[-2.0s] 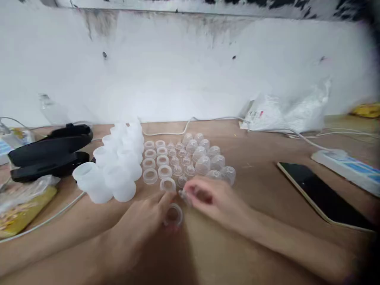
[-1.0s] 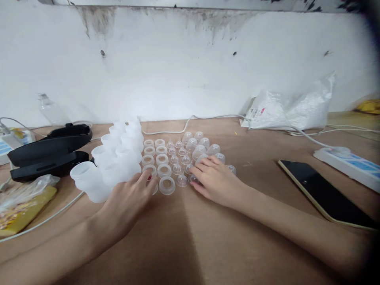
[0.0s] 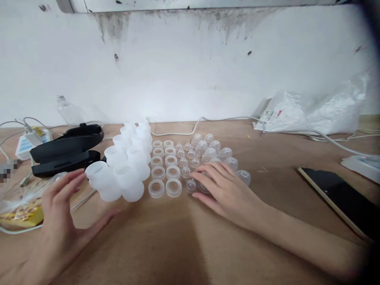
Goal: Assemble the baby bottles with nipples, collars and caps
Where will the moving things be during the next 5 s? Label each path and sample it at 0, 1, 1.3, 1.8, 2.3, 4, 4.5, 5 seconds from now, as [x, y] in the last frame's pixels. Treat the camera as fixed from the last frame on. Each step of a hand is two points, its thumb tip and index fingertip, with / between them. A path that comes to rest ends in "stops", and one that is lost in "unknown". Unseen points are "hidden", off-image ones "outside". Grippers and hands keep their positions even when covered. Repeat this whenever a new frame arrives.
left hand: [107, 201]/[83, 171] [127, 183]/[129, 171] [126, 183]/[128, 173] [126, 181]/[118, 168] [131, 189]/[116, 172] unknown
right hand: [193, 193]/[190, 179] [217, 186]/[208, 162] [216, 183]/[207, 160] [215, 183]/[207, 160] [235, 141]/[226, 141] [228, 148]/[219, 140] [184, 207]/[171, 185] [182, 241]/[166, 205]

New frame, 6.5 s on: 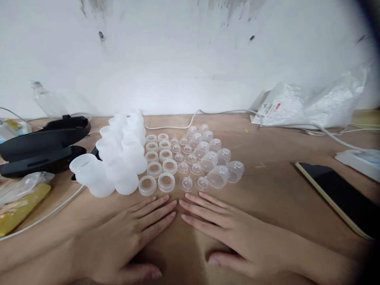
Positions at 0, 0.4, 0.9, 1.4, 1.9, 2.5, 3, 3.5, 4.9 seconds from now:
translucent screw collar ring: [166, 182] [166, 182] [169, 193] [171, 190] [176, 193] [176, 193] [177, 193] [178, 198] [178, 204]
clear silicone nipple: [202, 183] [202, 183] [204, 183] [208, 194] [197, 188] [183, 188] [184, 185] [178, 197] [178, 203]
left hand: [158, 276]/[180, 215] [159, 235]/[176, 206] [168, 204]/[177, 189] [169, 202]/[175, 179] [179, 206]/[170, 195] [180, 205]/[172, 192] [180, 207]/[174, 193] [178, 211]/[174, 195] [181, 197]/[175, 197]
right hand: [212, 262]/[182, 217] [207, 211]/[196, 188] [206, 187]/[202, 181] [213, 202]/[209, 188] [203, 194]/[197, 177] [196, 204]/[181, 192] [194, 200]/[177, 190] [192, 205]/[187, 182] [178, 200]/[174, 201]

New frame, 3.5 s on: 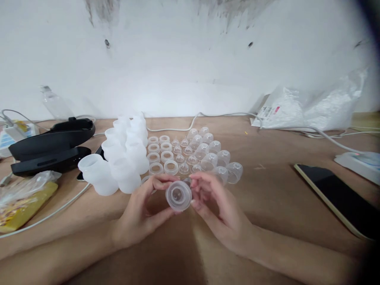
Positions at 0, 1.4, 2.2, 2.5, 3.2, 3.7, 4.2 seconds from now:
translucent screw collar ring: [179, 196] [179, 202] [174, 206] [176, 212] [178, 216] [179, 188] [179, 186]
clear silicone nipple: [179, 195] [179, 200] [175, 197] [176, 201] [178, 205] [180, 195] [179, 187]
left hand: [179, 208]/[175, 193] [182, 194]/[176, 195] [168, 205]/[172, 201] [164, 207]/[166, 213] [166, 209]/[168, 218] [179, 191]/[173, 188] [180, 178]/[176, 183]
right hand: [193, 202]/[188, 181] [179, 198]/[175, 199] [185, 211]/[181, 202] [185, 209]/[181, 205] [186, 211]/[181, 211] [181, 194]/[180, 185] [180, 179]/[180, 181]

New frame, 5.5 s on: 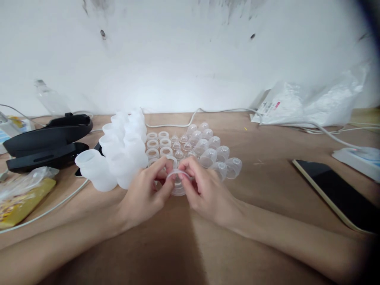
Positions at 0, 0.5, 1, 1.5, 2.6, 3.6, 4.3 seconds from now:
translucent screw collar ring: [179, 181] [177, 174] [179, 174] [178, 175] [205, 185] [208, 176] [198, 187]
clear silicone nipple: [179, 184] [177, 179] [179, 179] [178, 178] [207, 181] [211, 172] [210, 186]
frosted white baby bottle: [123, 169] [123, 169] [123, 169] [123, 169] [118, 183] [161, 185] [165, 194]
left hand: [176, 175]/[174, 178] [174, 176]/[175, 169] [176, 175]/[173, 173] [172, 175]/[173, 173] [128, 193]/[120, 154] [163, 202]/[159, 182] [163, 206]/[165, 185]
right hand: [180, 175]/[180, 175] [179, 179]/[179, 169] [180, 177]/[181, 168] [184, 177]/[171, 166] [213, 180]/[194, 173] [217, 177]/[204, 166] [199, 203]/[194, 174]

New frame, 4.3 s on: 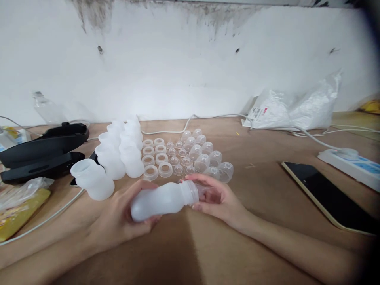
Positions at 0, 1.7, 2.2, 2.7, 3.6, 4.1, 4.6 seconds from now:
translucent screw collar ring: [190, 192] [193, 194] [198, 193] [197, 195] [195, 194] [196, 197] [201, 197]
clear silicone nipple: [201, 191] [204, 195] [210, 194] [209, 196] [207, 195] [207, 196] [212, 196]
frosted white baby bottle: [159, 201] [164, 197] [166, 194] [165, 199] [165, 194] [166, 200] [169, 202]

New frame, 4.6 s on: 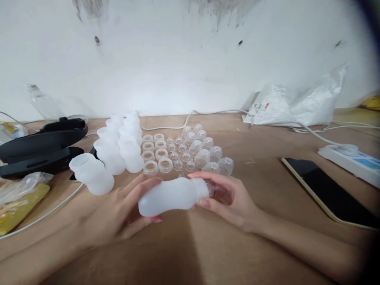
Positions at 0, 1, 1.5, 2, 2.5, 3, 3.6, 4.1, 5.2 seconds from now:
translucent screw collar ring: [201, 191] [173, 177] [174, 172] [174, 173] [180, 181] [183, 190] [186, 189] [235, 112] [232, 111]
clear silicone nipple: [213, 190] [184, 172] [185, 167] [184, 169] [190, 179] [195, 188] [199, 186] [240, 106] [235, 105]
frosted white baby bottle: [169, 196] [145, 189] [146, 185] [148, 186] [152, 190] [152, 199] [153, 197] [227, 125] [225, 124]
clear dome bottle cap: [225, 167] [232, 164] [210, 164] [206, 167] [198, 179] [196, 188] [200, 186] [240, 106] [235, 105]
left hand: [154, 214]/[162, 181] [134, 202]/[138, 177] [134, 194]/[140, 173] [138, 195]/[141, 173] [146, 202]/[145, 176] [145, 212]/[148, 186] [145, 217]/[147, 183] [144, 207]/[152, 198] [160, 256]/[175, 201]
right hand: [197, 201]/[188, 178] [233, 166]/[229, 155] [216, 168]/[214, 152] [213, 173]/[211, 157] [205, 188]/[200, 168] [197, 197]/[190, 174] [202, 201]/[194, 174] [237, 109]/[236, 98] [196, 225]/[175, 199]

